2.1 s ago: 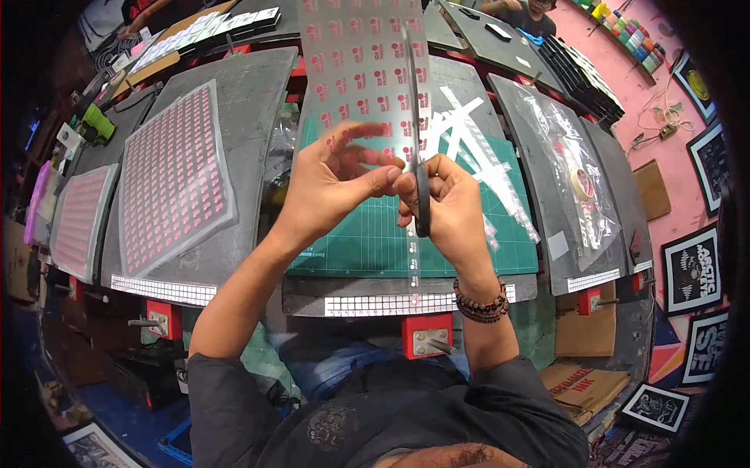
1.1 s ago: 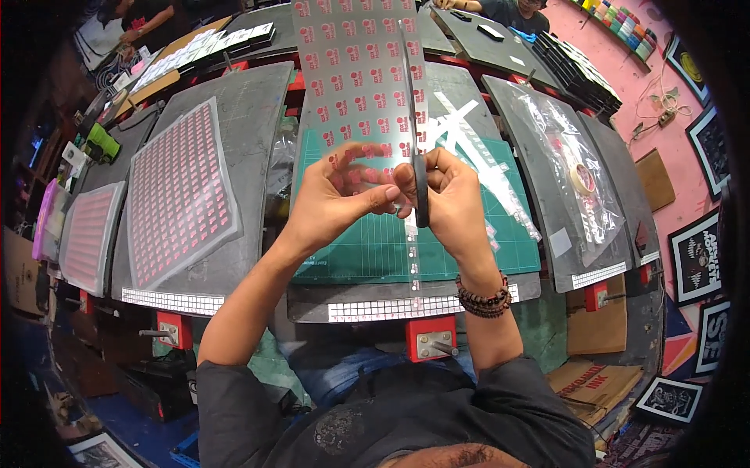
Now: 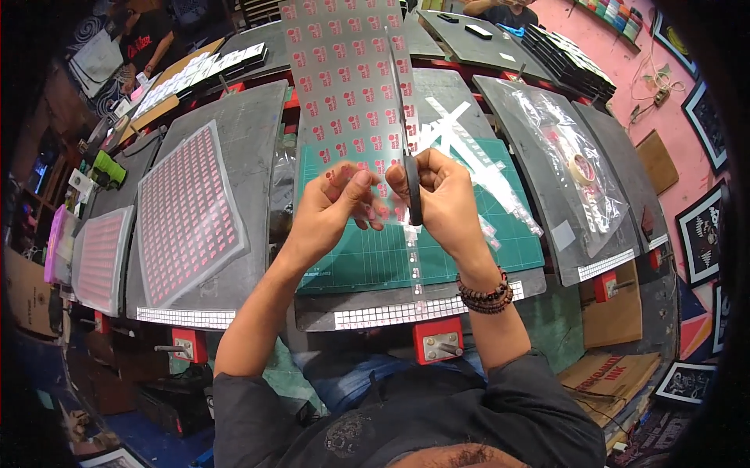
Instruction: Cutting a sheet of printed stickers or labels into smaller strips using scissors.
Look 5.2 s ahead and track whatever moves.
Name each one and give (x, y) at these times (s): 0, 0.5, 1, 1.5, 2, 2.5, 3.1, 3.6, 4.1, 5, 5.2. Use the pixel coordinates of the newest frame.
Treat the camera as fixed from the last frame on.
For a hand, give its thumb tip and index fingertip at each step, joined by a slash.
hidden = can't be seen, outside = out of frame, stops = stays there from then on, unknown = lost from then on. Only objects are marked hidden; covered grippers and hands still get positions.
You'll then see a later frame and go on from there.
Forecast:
black-handled scissors: (407, 140) (408, 140) (413, 135) (418, 128) (427, 111) (418, 118) (535, 94) (553, 73) (543, 61) (544, 41) (543, 39)
clear sheet of pink labels: (349, 103) (352, 106) (357, 107) (360, 112) (367, 120) (369, 126) (372, 148) (350, 143) (371, 162) stops
narrow strip of pink labels: hidden hidden hidden hidden (426, 110) (416, 112) (401, 168) stops
left hand: (366, 174)/(379, 181) (370, 175)/(379, 189) (376, 182)/(383, 194) (381, 190)/(389, 200) (387, 194)/(392, 208) (382, 189)/(386, 199) (372, 195)/(363, 187) (348, 186)/(335, 164) (333, 184)/(309, 157) (335, 180)/(312, 165) (335, 178)/(311, 165)
right hand: (388, 170)/(401, 178) (392, 170)/(403, 176) (398, 169)/(405, 172) (404, 160)/(411, 165) (409, 132)/(415, 148) (406, 128)/(408, 155) (527, 111)/(547, 133) (547, 63)/(534, 65) (538, 55)/(532, 55) (533, 48)/(539, 51) (533, 44)/(538, 49)

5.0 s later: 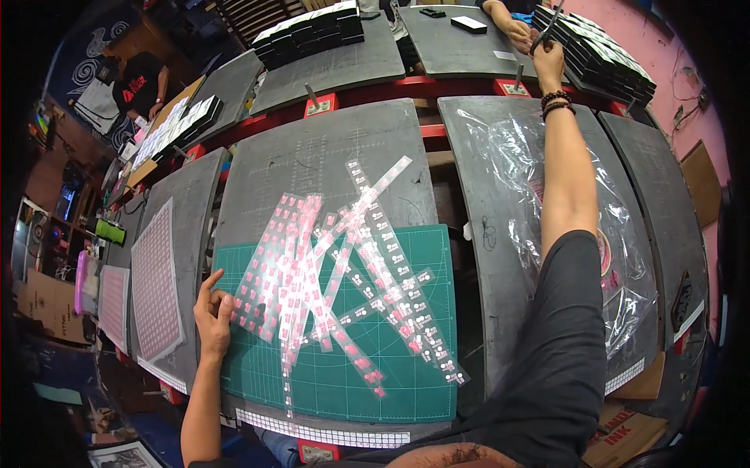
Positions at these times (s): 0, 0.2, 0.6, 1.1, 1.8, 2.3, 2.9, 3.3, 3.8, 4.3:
black-handled scissors: (548, 26) (547, 22) outside (151, 230) (204, 423) (260, 413) (226, 403) (227, 402) (241, 401) (242, 427)
small clear IDX logo label: hidden hidden hidden hidden (190, 383) (174, 399) (237, 418) (240, 421) (224, 407) (173, 408)
left hand: (230, 296)/(221, 272) (229, 296)/(219, 272) (219, 284)/(215, 268) (200, 303)/(222, 289) (187, 395)/(203, 378) (173, 406)/(177, 392) (232, 415)/(240, 411) (240, 421)/(250, 416) (224, 414)/(234, 412) (178, 418)/(188, 409)
right hand: (535, 38)/(545, 42) (533, 32)/(543, 38) (518, 3)/outside (188, 330)/(191, 230) (234, 446)/(242, 406) (281, 452)/(280, 423) (234, 427)/(241, 412) (231, 431)/(240, 411) (245, 428)/(256, 411) outside/(268, 433)

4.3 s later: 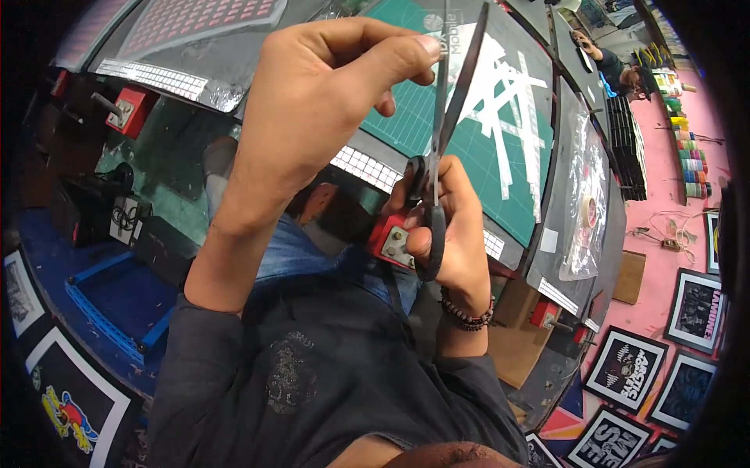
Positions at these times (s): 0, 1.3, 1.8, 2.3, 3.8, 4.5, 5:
black-handled scissors: (436, 146) (432, 131) (429, 130) (429, 130) (426, 140) stops
small clear IDX logo label: (441, 35) (432, 60) (430, 61) (427, 60) (423, 59) stops
left hand: (431, 52)/(429, 60) (440, 58)/(421, 79) (428, 70)/(419, 78) (422, 71)/(413, 81) (411, 77)/(406, 79) stops
right hand: (389, 247)/(413, 182) (394, 230)/(404, 166) (387, 228)/(403, 167) (388, 230)/(404, 172) (381, 221)/(409, 178) (378, 220)/(412, 181) (377, 218)/(413, 184)

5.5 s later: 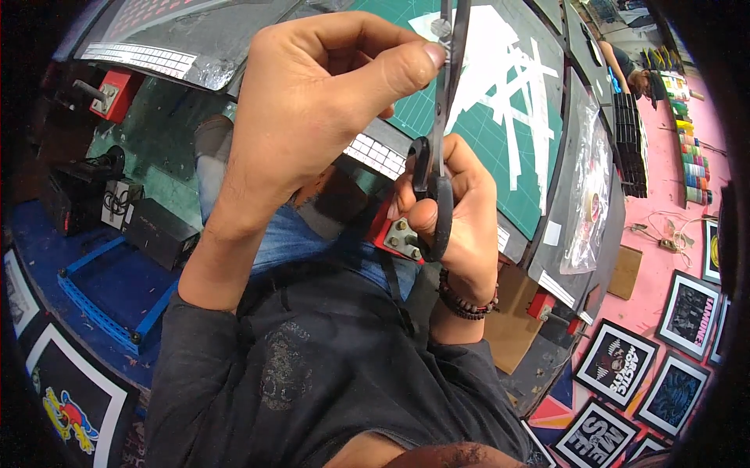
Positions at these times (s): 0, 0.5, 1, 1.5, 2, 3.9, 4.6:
black-handled scissors: (439, 123) (438, 123) (434, 122) (433, 122) (432, 121) (513, 123) (504, 141)
small clear IDX logo label: (442, 37) (440, 40) (438, 42) (436, 42) (438, 45) (370, 17) (355, 27)
left hand: (432, 57)/(424, 58) (428, 57)/(419, 59) (420, 27)/(414, 33) (423, 27)/(415, 31) (425, 21)/(434, 31) (351, 5)/(370, 16) (330, 19)/(345, 28)
right hand: (384, 209)/(422, 175) (385, 206)/(419, 174) (383, 202)/(420, 172) (383, 204)/(422, 176) (386, 191)/(420, 171) (493, 147)/(520, 161) (494, 159)/(527, 161)

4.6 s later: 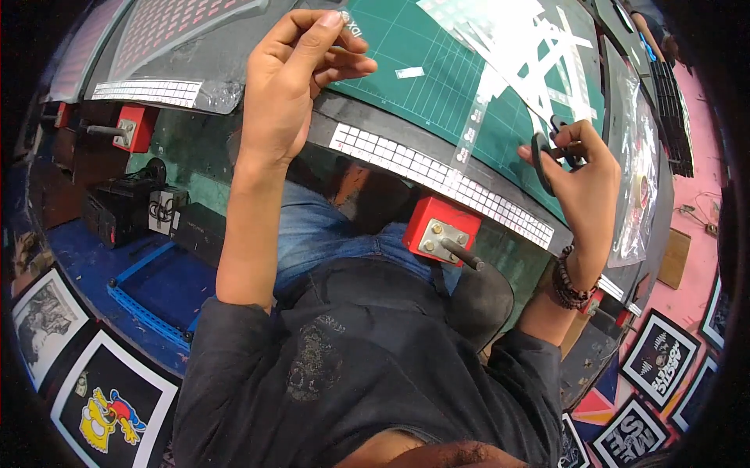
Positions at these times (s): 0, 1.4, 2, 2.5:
black-handled scissors: (541, 126) (528, 141) stops
small clear IDX logo label: (352, 25) (359, 39) (351, 63) (343, 63)
small clear label offcut: (409, 73) (384, 104) (388, 109) (520, 85)
left hand: (322, 22)/(341, 27) (331, 27)/(343, 36) (324, 40)/(333, 50) (332, 40)/(339, 49)
right hand: (531, 148)/(567, 148) (401, 137)/(410, 95) (407, 134)/(409, 124) (482, 68)/(475, 72)

